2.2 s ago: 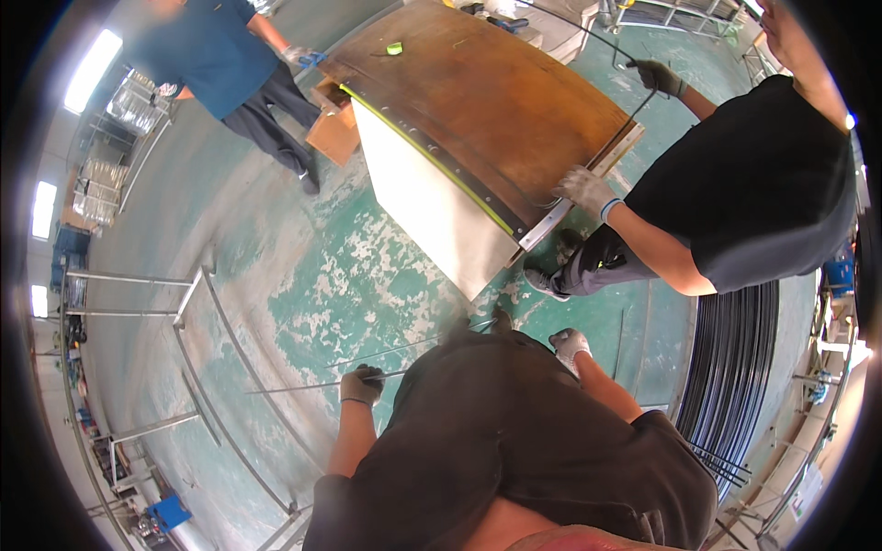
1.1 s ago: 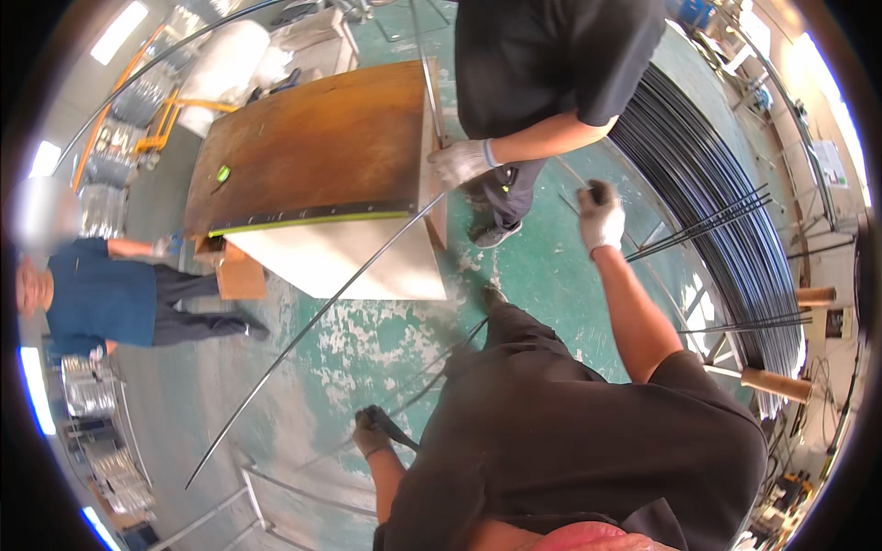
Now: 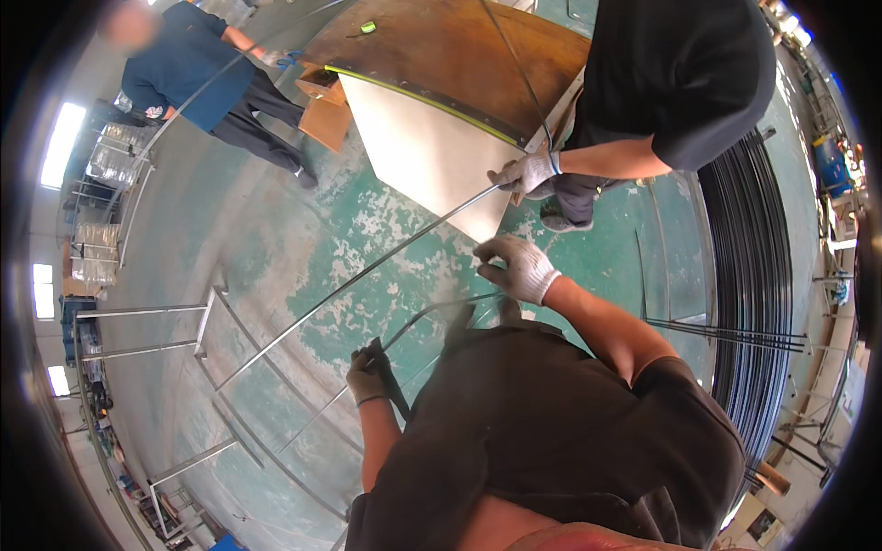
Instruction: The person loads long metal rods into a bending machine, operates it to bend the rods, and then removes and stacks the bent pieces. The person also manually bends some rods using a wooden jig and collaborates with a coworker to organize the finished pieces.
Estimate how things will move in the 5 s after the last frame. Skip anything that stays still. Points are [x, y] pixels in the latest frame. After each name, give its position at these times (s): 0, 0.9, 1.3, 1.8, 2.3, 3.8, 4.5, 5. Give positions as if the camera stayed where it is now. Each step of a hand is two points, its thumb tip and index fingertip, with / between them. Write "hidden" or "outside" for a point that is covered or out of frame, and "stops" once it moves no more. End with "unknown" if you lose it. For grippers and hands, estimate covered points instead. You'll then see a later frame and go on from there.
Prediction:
U-shaped bent dark metal rod: [438, 306] [413, 382] [419, 393] [439, 408] [450, 400] [440, 400] [437, 376] [433, 382]
left hand: [366, 355]/[365, 350] [380, 389]/[384, 390] [387, 399]/[391, 401] [415, 424]/[410, 416] [424, 419]/[416, 404] [426, 414]/[417, 410] [411, 396]/[414, 401] [413, 400]/[404, 401]
right hand: [483, 271]/[479, 254] [460, 350]/[448, 331] [467, 354]/[459, 351] [484, 349]/[475, 352] [503, 343]/[493, 345] [498, 337]/[489, 340] [488, 340]/[480, 337] [482, 342]/[478, 335]

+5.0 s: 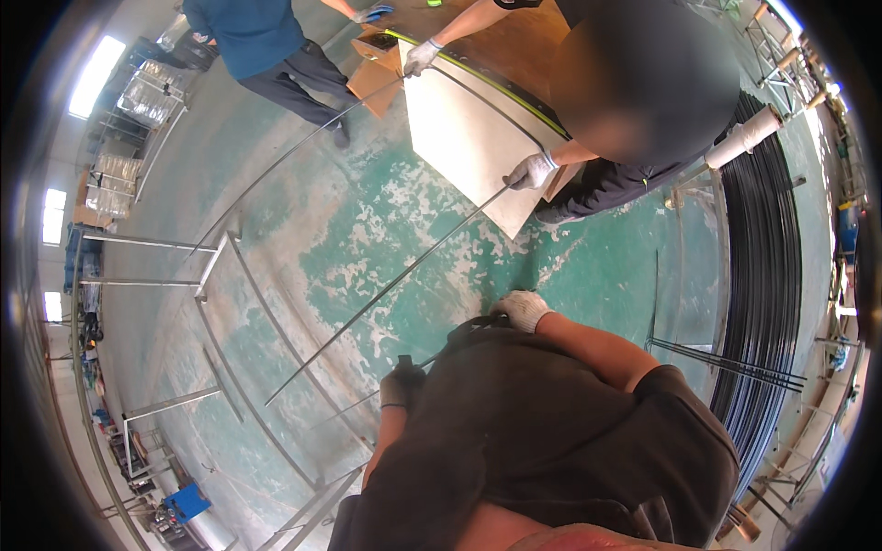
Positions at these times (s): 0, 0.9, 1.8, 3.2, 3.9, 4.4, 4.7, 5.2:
U-shaped bent dark metal rod: [441, 354] [444, 352] [445, 356] [437, 322] [421, 281] [472, 303] [465, 328] [437, 308]
U-shaped bent dark metal rod: [489, 102] [489, 102] [489, 102] [479, 245] [359, 259] [390, 298] [446, 325] [330, 337]
left hand: [417, 369]/[407, 370] [411, 366]/[409, 366] [418, 369]/[410, 369] [335, 315]/[343, 309] [353, 327]/[377, 324] [365, 323]/[370, 324] [363, 345]/[365, 341] [374, 331]/[402, 323]
right hand: [499, 321]/[495, 315] [500, 321]/[498, 316] [502, 322]/[500, 317] [497, 260]/[499, 253] [477, 265]/[490, 253] [504, 268]/[515, 253] [518, 263]/[537, 260] [387, 333]/[451, 314]

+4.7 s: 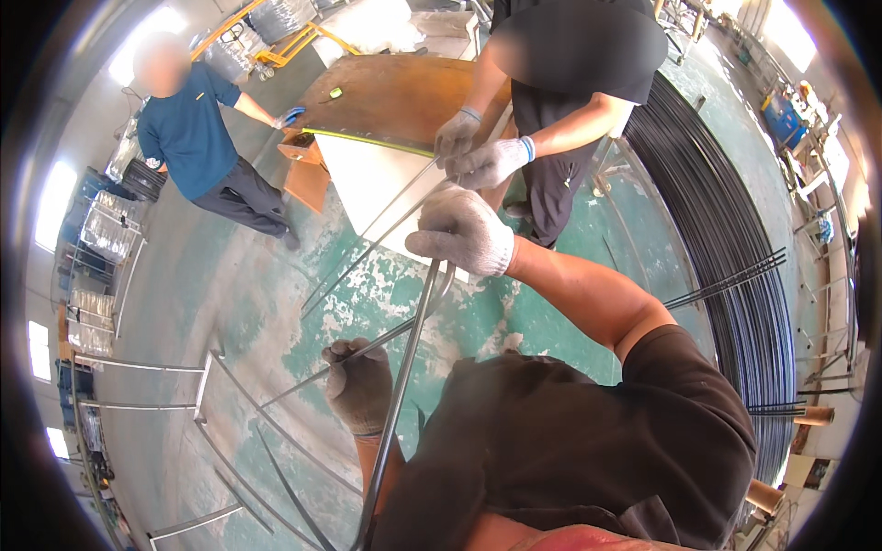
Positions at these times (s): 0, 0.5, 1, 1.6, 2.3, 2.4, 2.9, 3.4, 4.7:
U-shaped bent dark metal rod: [408, 325] [386, 322] [437, 314] [450, 361] [399, 483] [405, 513] outside outside hidden
U-shaped bent dark metal rod: [409, 351] [306, 386] [374, 395] [426, 395] [418, 490] [421, 513] outside outside hidden
left hand: [328, 362]/[328, 357] [338, 357]/[361, 345] [312, 510]/[318, 467] [291, 431]/[293, 417] [335, 471]/[339, 464] [355, 506]/[360, 499] outside outside unknown
right hand: [417, 245]/[433, 240] [320, 301]/[367, 284] [421, 288]/[445, 260] [458, 302]/[459, 306] [400, 443]/[397, 461] [390, 464]/[392, 483] outside outside unknown

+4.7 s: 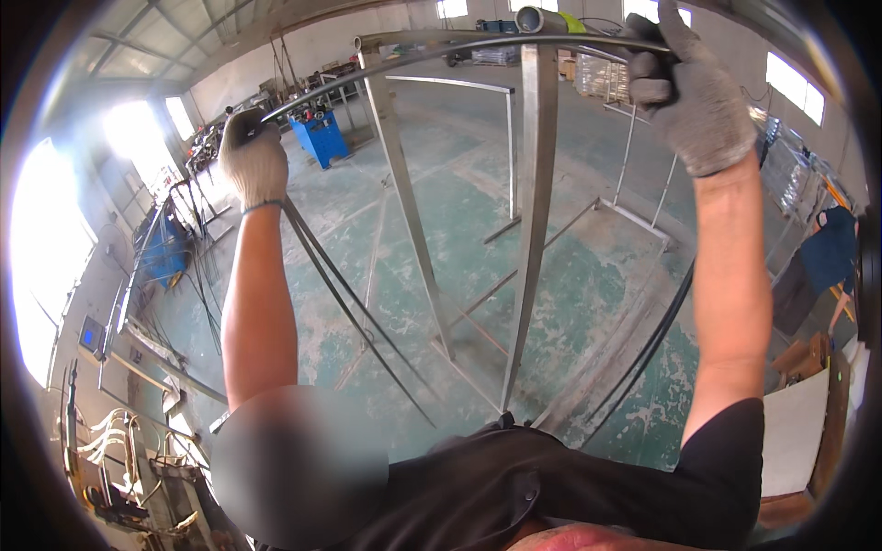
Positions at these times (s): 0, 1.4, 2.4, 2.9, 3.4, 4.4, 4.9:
U-shaped bent dark metal rod: [448, 50] [471, 25] hidden hidden hidden hidden hidden
U-shaped bent dark metal rod: [448, 45] [483, 24] hidden hidden hidden hidden hidden
left hand: [268, 125]/[264, 112] [381, 275]/[380, 276] [609, 475]/[606, 472] [661, 439]/[656, 438] [658, 452]/[653, 450] [761, 428]/[757, 426] [769, 417]/[764, 416]
right hand: [669, 23]/[632, 26] [607, 387]/[632, 371] outside outside outside [725, 538]/[717, 543] [746, 521]/[739, 526]

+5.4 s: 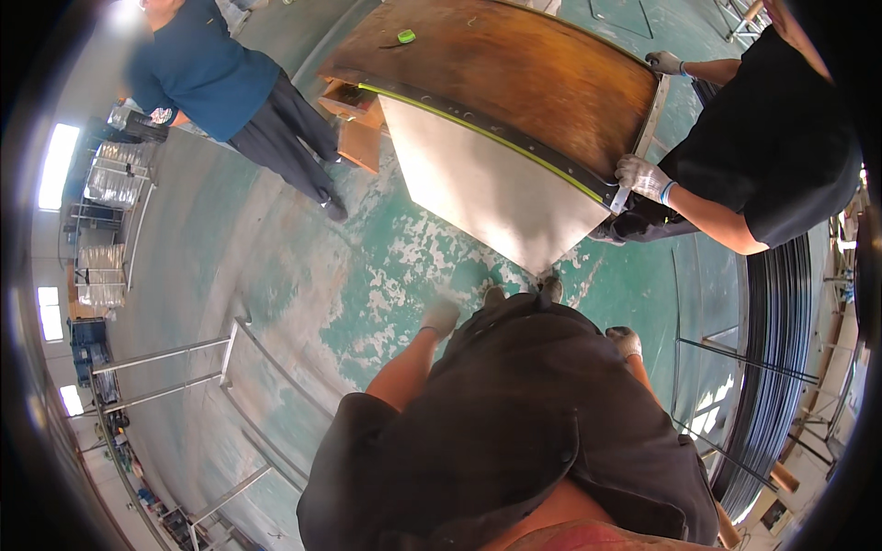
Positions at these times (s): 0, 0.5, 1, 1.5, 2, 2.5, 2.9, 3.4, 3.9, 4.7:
left hand: [458, 314]/[455, 309] [466, 299]/[468, 302] [469, 301]/[468, 298] [474, 294]/[472, 291] [477, 292]/[475, 290] stops

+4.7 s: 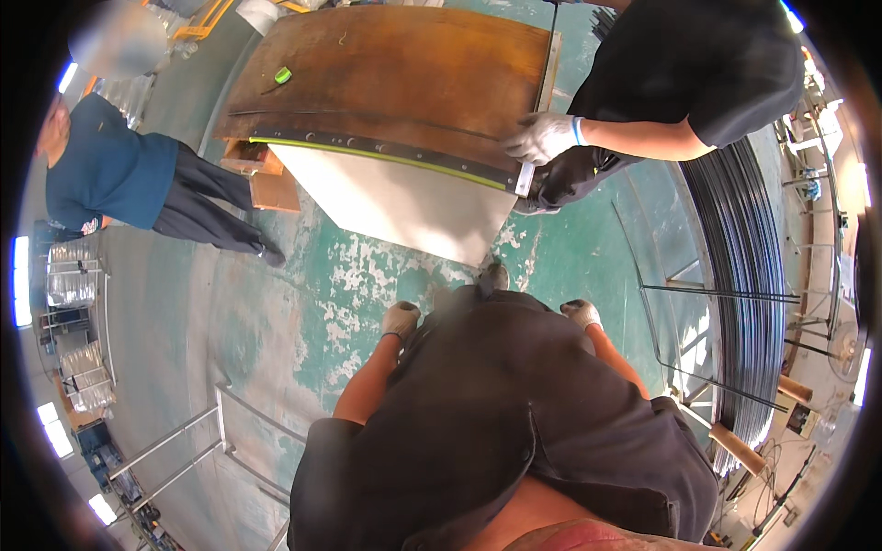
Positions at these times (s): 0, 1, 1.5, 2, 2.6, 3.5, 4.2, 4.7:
left hand: [416, 309]/[415, 308] [410, 308]/[408, 305] [404, 322]/[401, 320] [388, 346]/[388, 342] [466, 439]/[463, 434] [509, 438]/[504, 436] [506, 437]/[503, 433] [502, 438]/[501, 434]
right hand: [563, 308]/[566, 306] [544, 195]/[563, 169] [628, 229]/[687, 213] [490, 383]/[478, 351] [569, 399]/[566, 377] [609, 350]/[609, 335] [601, 345]/[602, 332] [598, 343]/[599, 330]

